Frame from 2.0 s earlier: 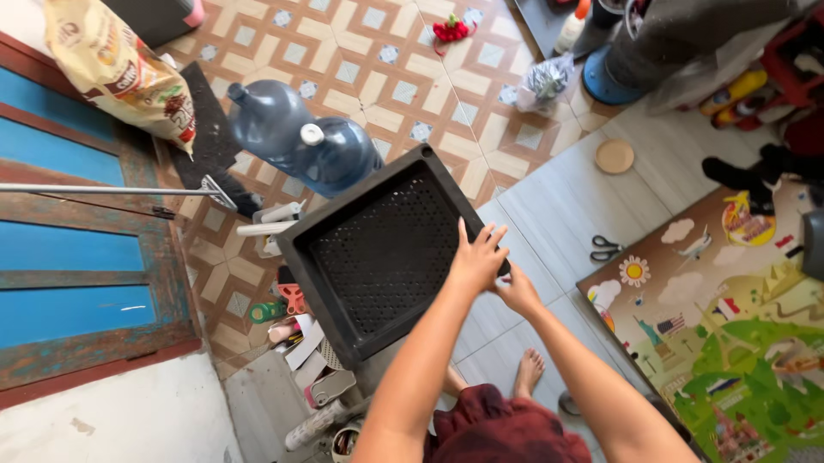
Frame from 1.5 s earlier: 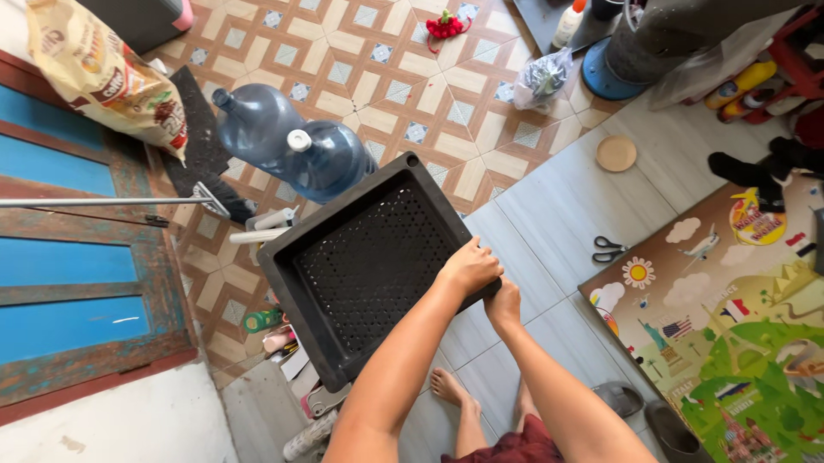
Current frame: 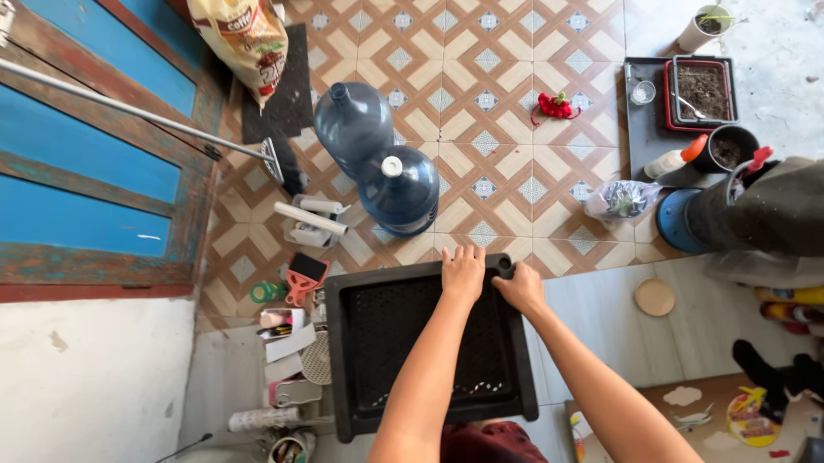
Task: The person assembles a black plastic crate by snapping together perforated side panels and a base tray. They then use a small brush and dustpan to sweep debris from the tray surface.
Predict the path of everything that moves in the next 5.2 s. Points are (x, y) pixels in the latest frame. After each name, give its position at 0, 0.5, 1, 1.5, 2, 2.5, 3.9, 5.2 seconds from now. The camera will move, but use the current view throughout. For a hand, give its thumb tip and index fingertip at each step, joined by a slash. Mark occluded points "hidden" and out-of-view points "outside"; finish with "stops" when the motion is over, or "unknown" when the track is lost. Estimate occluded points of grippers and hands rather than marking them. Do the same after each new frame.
black perforated plastic tray: (431, 347) (424, 342) (426, 337) (427, 339) (448, 342) (461, 337) (445, 340) (433, 332)
left hand: (473, 271)/(476, 249) (478, 269)/(472, 252) (485, 267)/(482, 251) (487, 271)/(487, 255) (382, 273)/(338, 243) (377, 315)/(362, 316) (367, 320)/(359, 314) (358, 271)/(374, 280)
right hand: (494, 279)/(512, 272) (487, 279)/(506, 267) (513, 253)/(504, 250) (518, 241)/(507, 241) (509, 275)/(514, 244) (516, 269)/(529, 262) (453, 251)/(461, 226) (331, 280)/(339, 273)

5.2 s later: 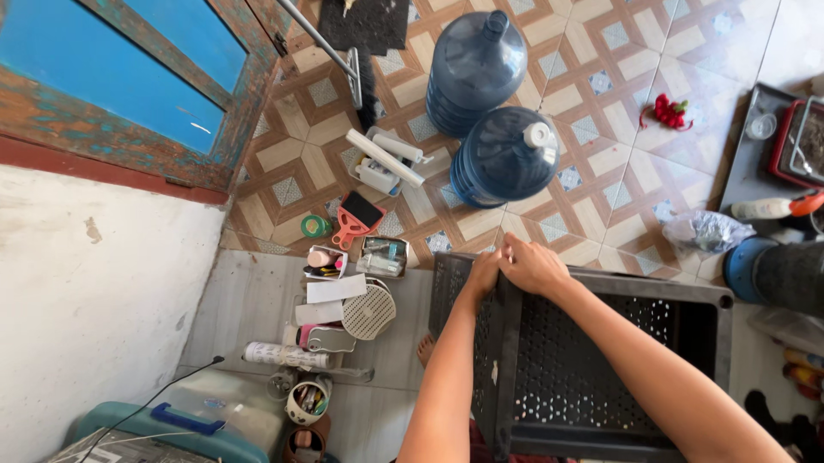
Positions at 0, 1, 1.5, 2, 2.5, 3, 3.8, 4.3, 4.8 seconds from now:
black perforated plastic tray: (612, 363) (603, 344) (597, 334) (579, 346) (576, 359) (664, 356) (789, 417) (668, 389) (626, 364)
black plastic tiered rack: (463, 328) (481, 328) (477, 278) (508, 329) (545, 391) outside (592, 388) (553, 323) (540, 304)
black lattice side panel: (479, 341) (492, 320) hidden hidden hidden (524, 398) (507, 360) (478, 299) (473, 286)
black lattice side panel: hidden hidden hidden hidden hidden outside (700, 423) (631, 342) (610, 316)
left hand: (502, 247)/(507, 259) (481, 220)/(495, 226) (512, 325)/(483, 302) (499, 336)/(480, 311) (496, 343)/(479, 321) (563, 343)/(540, 309) (634, 448)/(604, 405) (589, 408)/(574, 368) (585, 365)/(573, 339)
right hand: (503, 258)/(508, 250) (511, 236)/(508, 233) (565, 249)/(572, 227) (657, 392)/(670, 386) (655, 415)/(671, 396) (770, 442)/(769, 417) outside/(760, 462) (657, 432)/(647, 430) (623, 401)/(617, 403)

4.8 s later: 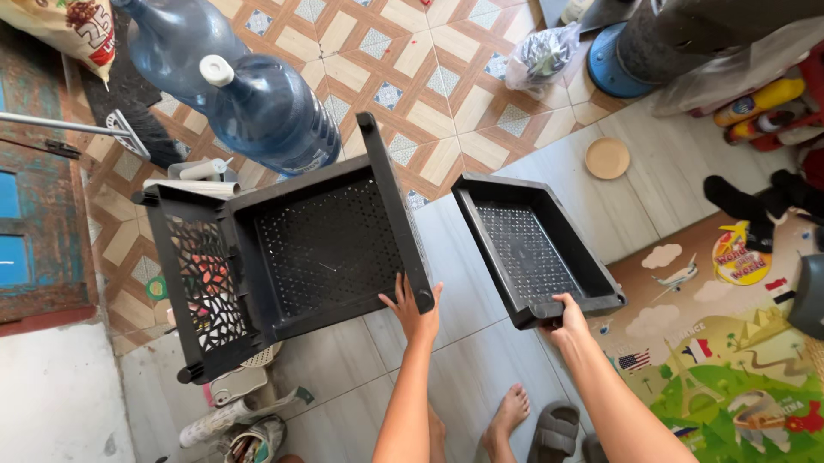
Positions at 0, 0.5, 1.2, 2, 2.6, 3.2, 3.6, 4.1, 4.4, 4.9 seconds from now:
black perforated plastic tray: (534, 251) (528, 244) (519, 223) (518, 230) stops
black plastic tiered rack: (315, 251) (343, 232) (348, 235) (335, 230) (348, 226) (342, 218) (343, 215) (368, 239) (374, 240) (394, 275)
black lattice side panel: (203, 280) (236, 283) (244, 291) (225, 290) (246, 275) (264, 271) (263, 267) (259, 270) (261, 262) (309, 288)
black lattice side panel: (395, 212) (400, 153) (399, 153) (408, 152) (413, 144) (403, 141) (399, 138) (432, 175) (439, 199) (408, 306)
small thin metal pin: (327, 268) (327, 268) (327, 268) (327, 268) (327, 268) (333, 252) (337, 242) hidden hidden hidden
left hand: (442, 284)/(412, 264) (464, 240)/(426, 218) (479, 254)/(437, 220) (443, 272)/(418, 236) (384, 311)/(354, 273) (380, 312)/(358, 271) (377, 311)/(359, 271) (397, 338)/(382, 302) (402, 334)/(388, 305) (385, 332)/(371, 322)
right hand: (555, 295)/(553, 301) (544, 276)/(542, 282) (530, 255)/(523, 265) (466, 247)/(473, 234) (409, 265)/(417, 263) (352, 246)/(356, 242) (353, 244)/(357, 243) (397, 268)/(389, 261) (396, 306)/(391, 301) (396, 331)/(386, 330)

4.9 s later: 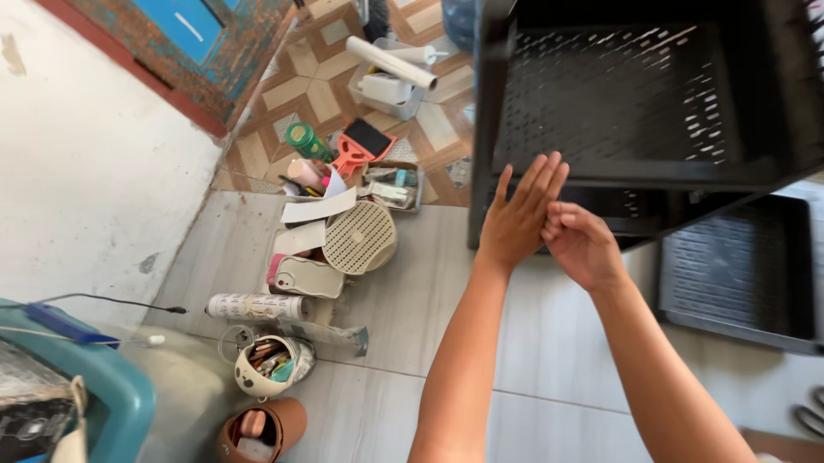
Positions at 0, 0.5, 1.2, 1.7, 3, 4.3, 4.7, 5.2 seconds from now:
black plastic tiered rack: (624, 129) (543, 142) (543, 142) (643, 146) (649, 127) (644, 148) (652, 163) (647, 180)
black lattice side panel: (489, 84) (464, 64) (464, 64) outside outside outside outside outside
black lattice side panel: (798, 64) hidden hidden outside outside outside outside outside
left hand: (559, 203)/(564, 164) (385, 237)/(371, 214) (371, 170)/(373, 158) (537, 112)/(487, 71) (510, 83)/(510, 53) (555, 104)/(503, 63) (668, 156)/(613, 86) (662, 174)/(631, 96)
right hand: (569, 217)/(555, 208) (412, 242)/(410, 238) (432, 199)/(430, 192) (486, 46)/(502, 34) (494, 63)/(501, 59) (543, 22)/(555, 10) (682, 81)/(685, 70) (662, 93)/(672, 68)

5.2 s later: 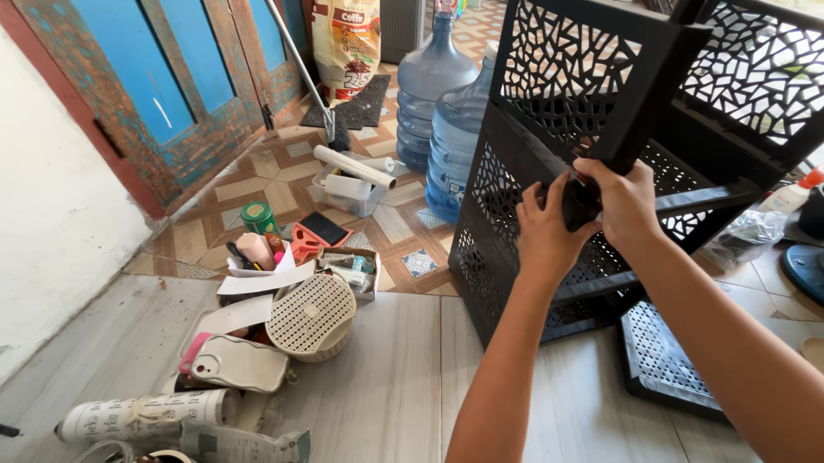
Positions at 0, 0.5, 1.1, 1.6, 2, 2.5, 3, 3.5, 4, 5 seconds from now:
black plastic tiered rack: (592, 225) (596, 219) (551, 247) (579, 270) (598, 267) (618, 252) (649, 254) (605, 218) (604, 208) (555, 227)
black lattice side panel: (577, 71) (571, 84) (619, 101) (677, 129) (695, 121) (707, 64) outside (818, 218) (745, 351) outside
black lattice side panel: (760, 75) (762, 75) (649, 58) (647, 21) (655, 15) (715, 41) (695, 51) (675, 61) (681, 65) (720, 97)
left hand: (600, 229)/(565, 173) (580, 242)/(539, 182) (496, 209)/(457, 188) (516, 170)/(504, 147) (514, 149)/(516, 143) (521, 105)/(523, 105) (603, 84)/(605, 90) (772, 221)/(725, 187) (728, 224)/(721, 216) (467, 174)/(461, 157)
right hand: (584, 162)/(585, 149) (549, 204)/(578, 188) (624, 231)/(639, 200) (696, 254)/(684, 244) (690, 242)/(683, 197) (699, 241)/(681, 211) (789, 185)/(777, 151) outside (757, 399)/(756, 395) (641, 271)/(649, 225)

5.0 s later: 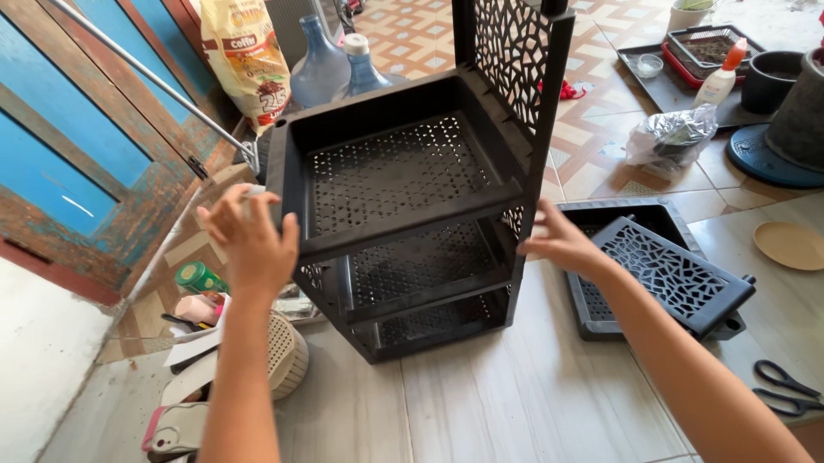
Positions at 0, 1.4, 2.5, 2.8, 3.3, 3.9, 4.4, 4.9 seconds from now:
black plastic tiered rack: (412, 231) (404, 236) (397, 235) (398, 231) (414, 257) (413, 247) (416, 216) (412, 217)
black lattice side panel: (512, 58) (523, 55) (540, 92) (494, 94) (413, 120) (487, 57) (695, 229) (646, 253)
left hand: (296, 215)/(281, 203) (558, 183)/(514, 145) (535, 212)/(508, 179) (443, 245)/(433, 224) (351, 237)/(343, 231) (370, 170)/(342, 143) (376, 251)/(327, 221) (401, 290)/(381, 280)
right hand: (523, 241)/(524, 190) (558, 122)/(570, 103) (603, 109)/(574, 128) (601, 86)/(588, 83) (522, 103)/(510, 105) (634, 43)/(616, 54) (720, 260)/(725, 253) (678, 291)/(716, 287)

